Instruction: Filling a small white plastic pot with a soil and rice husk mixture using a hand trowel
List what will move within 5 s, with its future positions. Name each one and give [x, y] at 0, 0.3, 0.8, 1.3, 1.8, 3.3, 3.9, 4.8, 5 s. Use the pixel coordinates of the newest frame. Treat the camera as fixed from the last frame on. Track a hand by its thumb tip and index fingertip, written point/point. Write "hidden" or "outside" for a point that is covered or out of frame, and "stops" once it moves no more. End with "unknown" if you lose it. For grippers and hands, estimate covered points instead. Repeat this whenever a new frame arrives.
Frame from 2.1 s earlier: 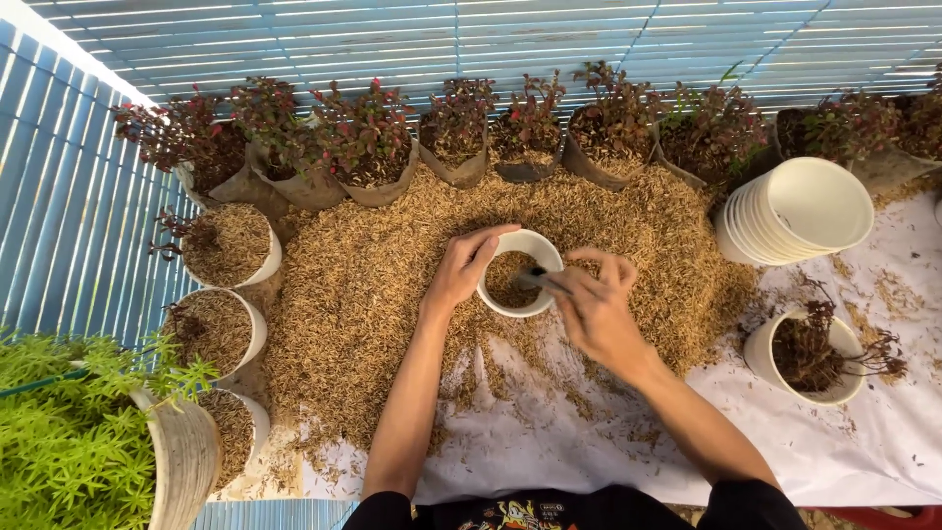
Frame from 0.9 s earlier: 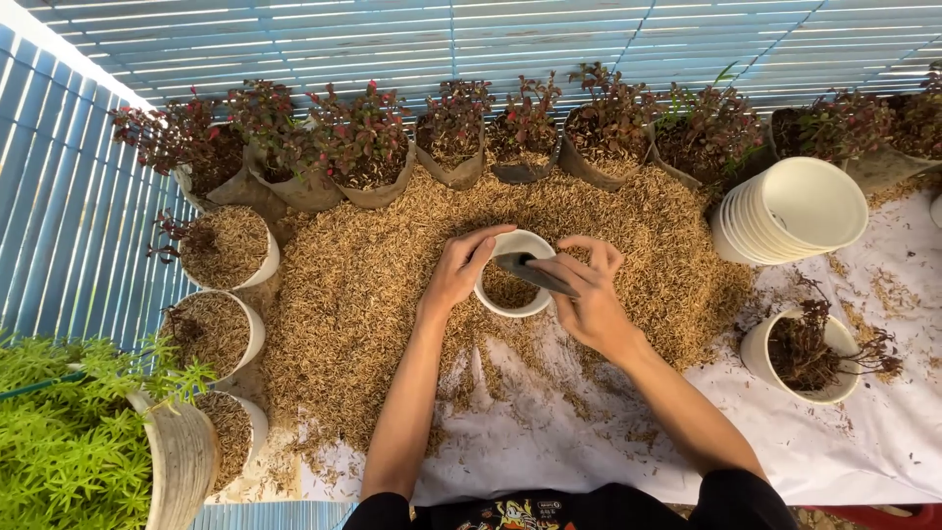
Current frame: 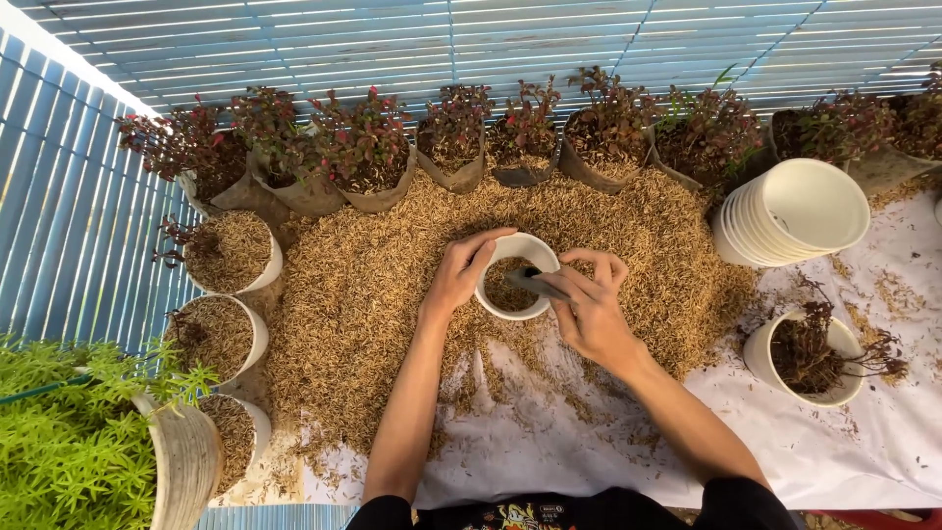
black hand trowel: [537, 284] [529, 300] [546, 288] [544, 280] [544, 282] [545, 279] [533, 284] [517, 274] [520, 284]
right hand: [551, 291]/[538, 283] [540, 306]/[526, 296] [558, 297]/[549, 301] [562, 287]/[550, 287] [556, 285]/[545, 278] [561, 289]/[551, 289] [550, 296]/[536, 285] [536, 283]/[522, 276] [532, 290]/[524, 286]

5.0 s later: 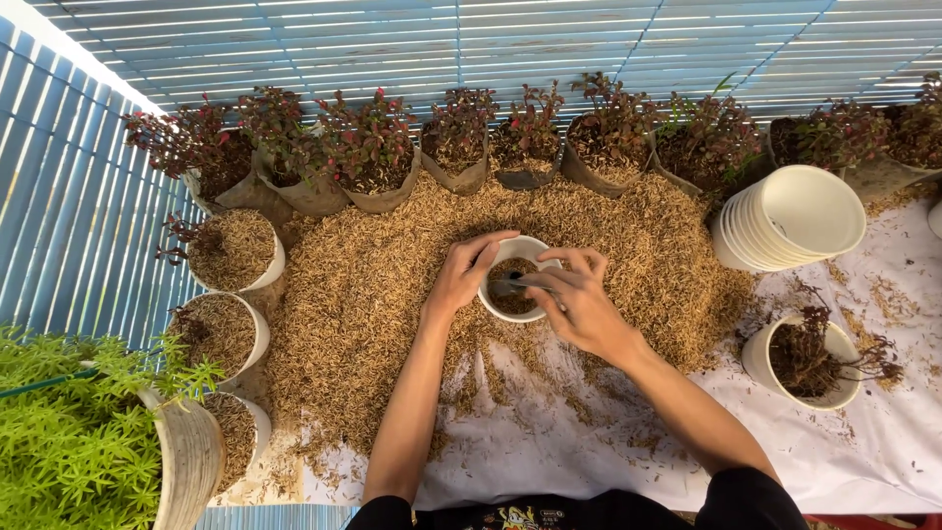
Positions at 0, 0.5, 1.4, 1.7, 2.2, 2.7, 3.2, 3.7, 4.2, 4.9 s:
black hand trowel: [523, 286] [552, 288] [533, 267] [537, 288] [568, 266] [557, 256] [528, 268] [559, 276] [564, 271] [544, 272]
right hand: [534, 291]/[526, 287] [560, 288]/[559, 291] [548, 277]/[537, 274] [542, 295]/[536, 300] [573, 272]/[575, 280] [567, 262]/[562, 259] [539, 272]/[530, 269] [559, 283]/[550, 297] [566, 278]/[562, 289] [550, 286]/[549, 292]

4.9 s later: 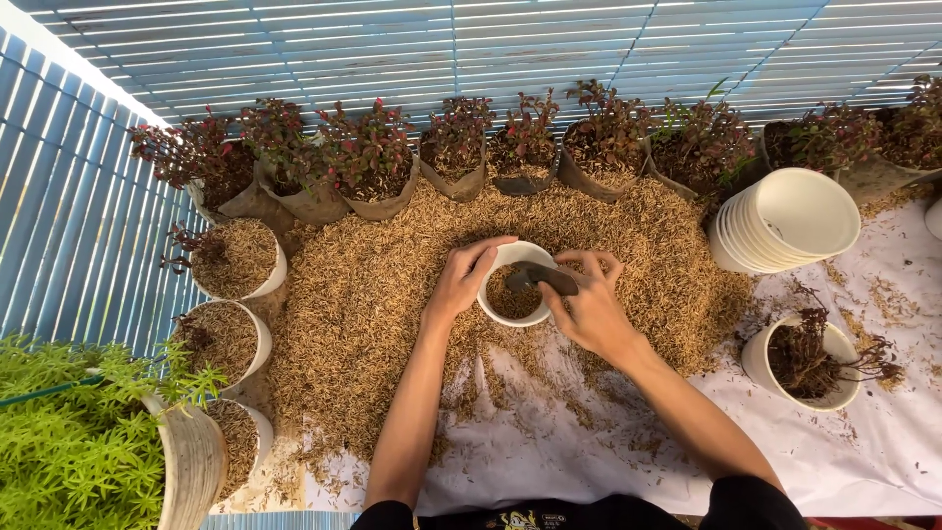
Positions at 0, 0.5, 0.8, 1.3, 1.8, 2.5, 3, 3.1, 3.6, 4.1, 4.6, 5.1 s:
black hand trowel: [542, 277] [545, 277] [542, 277] [549, 275] [551, 273] [547, 280] [531, 296] [529, 295] [540, 285] [573, 281] [555, 304] [564, 296]
right hand: [547, 290]/[547, 297] [549, 285]/[547, 294] [546, 287]/[545, 296] [552, 283]/[544, 283] [548, 272]/[532, 258] [542, 272]/[529, 265] [534, 289]/[517, 280] [536, 292]/[518, 279] [538, 285]/[524, 274] [566, 286]/[552, 280] [548, 302]/[527, 293] [556, 293]/[549, 306]

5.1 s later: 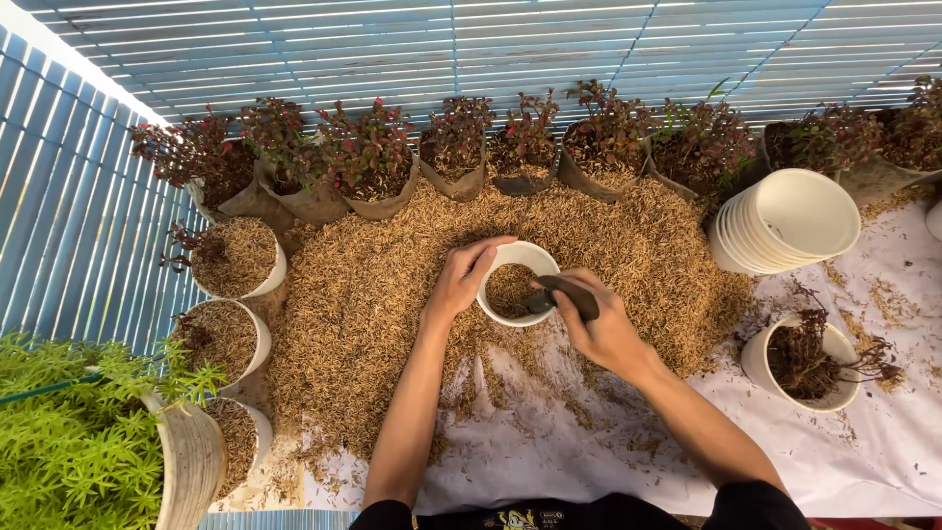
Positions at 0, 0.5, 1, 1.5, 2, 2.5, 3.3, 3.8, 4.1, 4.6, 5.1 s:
black hand trowel: [562, 296] [572, 277] [546, 269] [527, 303] [564, 284] [552, 291] [552, 285] [542, 295] [553, 289] [549, 306] [549, 293]
left hand: [491, 252]/[514, 247] [496, 255]/[518, 244] [498, 262]/[520, 245] [495, 262]/[518, 244] [496, 268]/[518, 250] stops
right hand: [555, 293]/[548, 306] [566, 278]/[555, 279] [546, 269]/[532, 262] [523, 298]/[508, 292] [550, 284]/[544, 285] [543, 284]/[530, 277] [550, 282]/[536, 273] [540, 291]/[525, 284] [556, 291]/[542, 282] [547, 301]/[533, 297] [543, 293]/[533, 287]

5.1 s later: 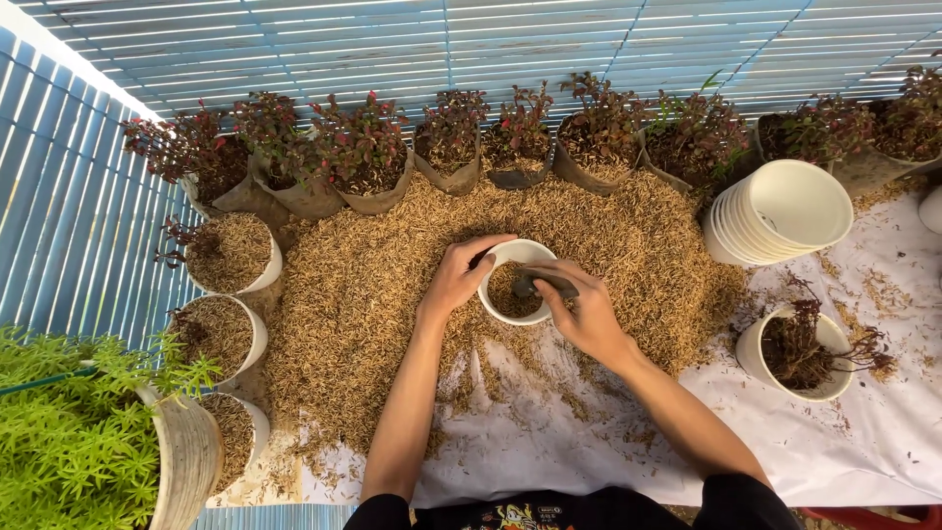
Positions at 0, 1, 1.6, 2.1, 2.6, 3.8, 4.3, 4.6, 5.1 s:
small white plastic pot: [520, 283] [480, 280] [478, 292] [493, 316] [508, 294] stops
black hand trowel: [543, 286] [572, 278] [543, 299] [544, 278] [568, 270] [556, 289] [580, 277] [572, 264] [560, 263]
left hand: [489, 265]/[513, 245] [450, 276]/[458, 219] [450, 282]/[470, 231] [477, 291]/[490, 266] [487, 269]/[496, 252] [489, 252]/[500, 244] stops
right hand: [537, 285]/[528, 280] [606, 285]/[615, 270] [562, 322]/[547, 313] [548, 301]/[563, 275] [583, 299]/[602, 256] [589, 325]/[586, 265] [615, 306]/[602, 252] [569, 273]/[590, 256] [545, 254]/[536, 255]

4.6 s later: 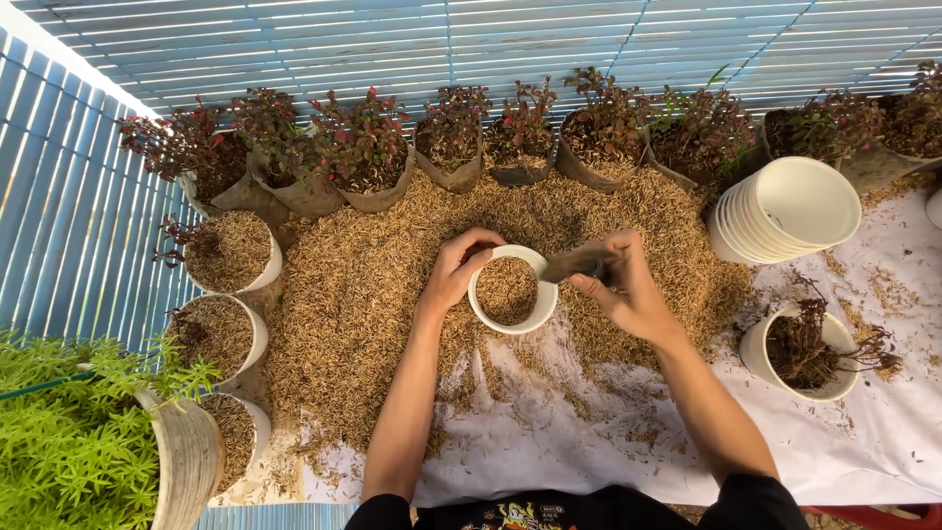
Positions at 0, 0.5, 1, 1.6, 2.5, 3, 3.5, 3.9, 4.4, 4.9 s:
black hand trowel: [578, 265] [566, 264] [556, 272] [551, 282] [561, 288] [553, 280] [536, 308] [546, 318] [565, 301] [570, 288]
right hand: [575, 273]/[596, 256] [551, 254]/[542, 256] [543, 272]/[533, 269] [547, 278]/[533, 266] [558, 285]/[540, 268] [548, 272]/[534, 257] [537, 303]/[521, 289] [534, 311]/[513, 305] [554, 299]/[536, 289] [563, 282]/[547, 272]

